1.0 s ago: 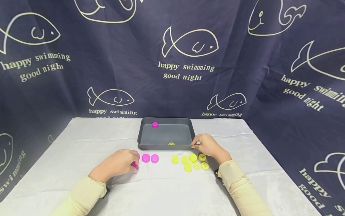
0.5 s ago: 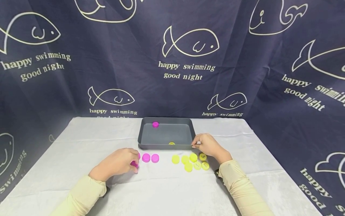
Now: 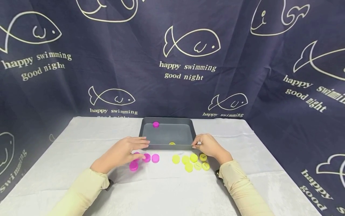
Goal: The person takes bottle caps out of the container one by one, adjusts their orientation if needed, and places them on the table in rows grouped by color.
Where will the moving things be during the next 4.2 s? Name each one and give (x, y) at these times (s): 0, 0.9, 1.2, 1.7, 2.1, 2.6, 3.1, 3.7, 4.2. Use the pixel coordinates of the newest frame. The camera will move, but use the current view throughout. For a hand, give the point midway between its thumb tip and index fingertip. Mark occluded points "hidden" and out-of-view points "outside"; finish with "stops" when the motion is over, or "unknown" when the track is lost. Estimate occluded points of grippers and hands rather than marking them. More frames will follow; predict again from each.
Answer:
yellow bottle cap: (172, 144) hidden hidden (168, 141) (168, 141) (167, 140) (168, 140) (174, 158) (177, 164)
left hand: (150, 153) (176, 145) (175, 145) (173, 143) (172, 142) (172, 142) (173, 143) (178, 159) (182, 168)

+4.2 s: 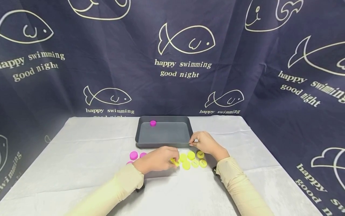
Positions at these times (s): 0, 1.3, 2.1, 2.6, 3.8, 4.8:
pink bottle cap: (153, 123) hidden (153, 124) (153, 125) (154, 127) (143, 158)
left hand: (179, 166) (165, 129) (159, 125) (157, 128) (157, 127) (148, 162)

